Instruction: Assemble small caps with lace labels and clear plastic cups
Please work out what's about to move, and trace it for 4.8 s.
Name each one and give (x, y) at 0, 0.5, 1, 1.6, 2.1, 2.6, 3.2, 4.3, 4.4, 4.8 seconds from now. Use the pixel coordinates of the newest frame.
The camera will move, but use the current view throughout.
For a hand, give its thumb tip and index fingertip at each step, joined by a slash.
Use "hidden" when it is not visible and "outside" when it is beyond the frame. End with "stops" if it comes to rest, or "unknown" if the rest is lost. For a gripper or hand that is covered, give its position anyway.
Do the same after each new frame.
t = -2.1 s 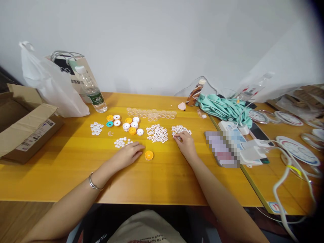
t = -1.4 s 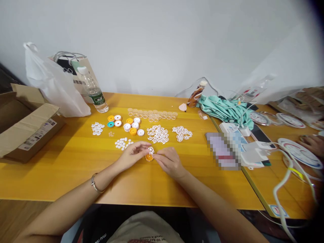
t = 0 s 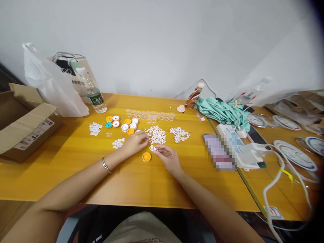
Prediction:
white patterned lace label: (152, 148) (152, 149) (152, 152) (152, 154) (151, 154) (152, 155) (152, 154) (158, 145) stops
white patterned lace label: (149, 139) (144, 144) (147, 152) (149, 153) (149, 153) (151, 154) (151, 154) hidden hidden hidden
left hand: (149, 141)/(149, 142) (144, 147)/(145, 140) (148, 156)/(147, 150) (150, 157)/(150, 151) (150, 157)/(150, 153) (152, 154)/(150, 154) (148, 157)/(151, 155) (152, 146)/(153, 143) (153, 145)/(154, 144) (150, 141)/(151, 144)
right hand: (154, 152)/(154, 148) (154, 152)/(154, 149) (152, 155)/(154, 148) (153, 156)/(160, 153) (153, 156)/(159, 153) (154, 155)/(160, 154) (154, 153)/(156, 150) (160, 147)/(161, 144) stops

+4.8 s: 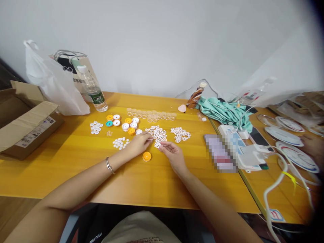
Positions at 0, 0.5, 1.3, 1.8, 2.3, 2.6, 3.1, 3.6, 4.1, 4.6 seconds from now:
white patterned lace label: (157, 144) (149, 145) (149, 148) (149, 147) (149, 148) (150, 148) (151, 149) (151, 148) (150, 147) (146, 148)
white patterned lace label: (151, 138) (141, 138) (142, 142) (145, 145) (147, 146) (148, 148) (149, 149) (149, 148) (149, 147) (145, 148)
left hand: (150, 141)/(152, 143) (141, 140)/(138, 142) (143, 145)/(145, 142) (144, 147)/(145, 142) (147, 149)/(148, 144) (147, 150)/(150, 145) (148, 152)/(151, 146) (150, 149)/(149, 149) (149, 148)/(148, 146) (146, 150)/(148, 145)
right hand: (160, 147)/(161, 144) (151, 148)/(152, 144) (151, 151)/(151, 146) (151, 151)/(151, 146) (152, 151)/(152, 145) (151, 151)/(153, 146) (152, 150)/(155, 147) (151, 150)/(157, 147) (152, 149)/(156, 144) (146, 160)/(148, 152)

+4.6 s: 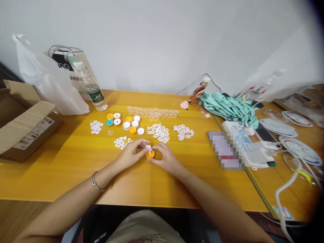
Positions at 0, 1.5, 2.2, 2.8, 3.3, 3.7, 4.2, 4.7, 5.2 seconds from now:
orange round cap: (150, 155) (152, 150) (152, 150) (152, 150) (153, 147) (151, 150) (152, 152) (158, 148) (158, 152)
white patterned lace label: (149, 148) (152, 146) (153, 147) (152, 147) (152, 144) (150, 146) (150, 147) (157, 143) hidden
white patterned lace label: (148, 147) (151, 146) (152, 147) (151, 147) (152, 144) (150, 145) (150, 146) (157, 142) hidden
clear plastic cup: hidden hidden hidden hidden hidden hidden (150, 118) (150, 127) (157, 142)
left hand: (149, 149)/(150, 144) (151, 149)/(155, 146) (152, 149)/(154, 148) (151, 151)/(154, 142) (150, 150)/(152, 144) (149, 122)/(149, 119) (152, 119)/(152, 118) (150, 125)/(150, 120) (156, 144)/(158, 137)
right hand: (149, 160)/(150, 151) (150, 153)/(151, 149) (150, 153)/(151, 148) (150, 153)/(150, 148) (151, 153)/(150, 145) (150, 154)/(149, 145) (151, 156)/(149, 148) (157, 152)/(155, 144) (157, 154)/(155, 147)

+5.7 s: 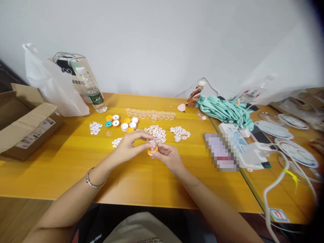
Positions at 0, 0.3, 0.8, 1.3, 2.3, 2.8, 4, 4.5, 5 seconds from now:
left hand: (151, 145)/(153, 140) (151, 146)/(152, 141) (152, 145)/(149, 142) (150, 142)/(148, 141) (149, 144)/(150, 140) (149, 143)/(151, 136) (147, 139)/(153, 142) (146, 140)/(154, 140) (150, 144)/(153, 142)

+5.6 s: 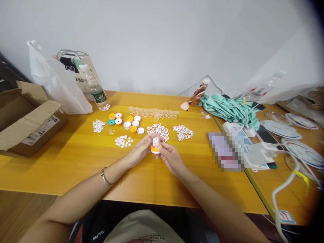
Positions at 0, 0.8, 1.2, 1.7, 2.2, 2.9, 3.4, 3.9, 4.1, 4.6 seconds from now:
left hand: (152, 140)/(160, 139) (154, 143)/(159, 139) (154, 142)/(157, 140) (153, 142)/(157, 144) (153, 144)/(160, 142) (154, 148)/(158, 143) (154, 149)/(159, 144) (154, 149)/(158, 146) (154, 148)/(158, 143) (153, 147)/(155, 133)
right hand: (157, 147)/(154, 148) (157, 148)/(155, 149) (156, 148)/(153, 147) (156, 148)/(155, 151) (157, 147)/(154, 149) (156, 149)/(152, 151) (157, 148)/(152, 151) (158, 147)/(152, 151) (157, 146)/(151, 149) (154, 148)/(154, 137)

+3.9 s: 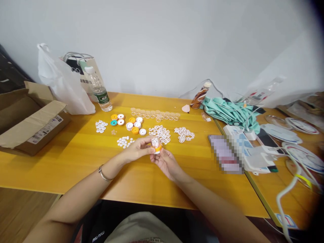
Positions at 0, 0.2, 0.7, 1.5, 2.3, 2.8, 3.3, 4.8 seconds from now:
orange round cap: (157, 148) (156, 146) (156, 145) (154, 151) (154, 151) (157, 148) (200, 121) (200, 121)
clear plastic cup: (155, 142) (154, 141) (158, 142) (155, 148) (155, 147) (157, 146) (202, 117) (202, 117)
left hand: (157, 150)/(161, 148) (156, 149)/(160, 145) (156, 149)/(158, 135) (154, 157)/(156, 144) (146, 169)/(148, 150) unknown
right hand: (161, 148)/(154, 152) (160, 147)/(153, 150) (156, 149)/(156, 139) (155, 155)/(154, 148) (156, 163)/(158, 148) (156, 149)/(156, 142) (197, 118)/(204, 113) (157, 164)/(152, 155)

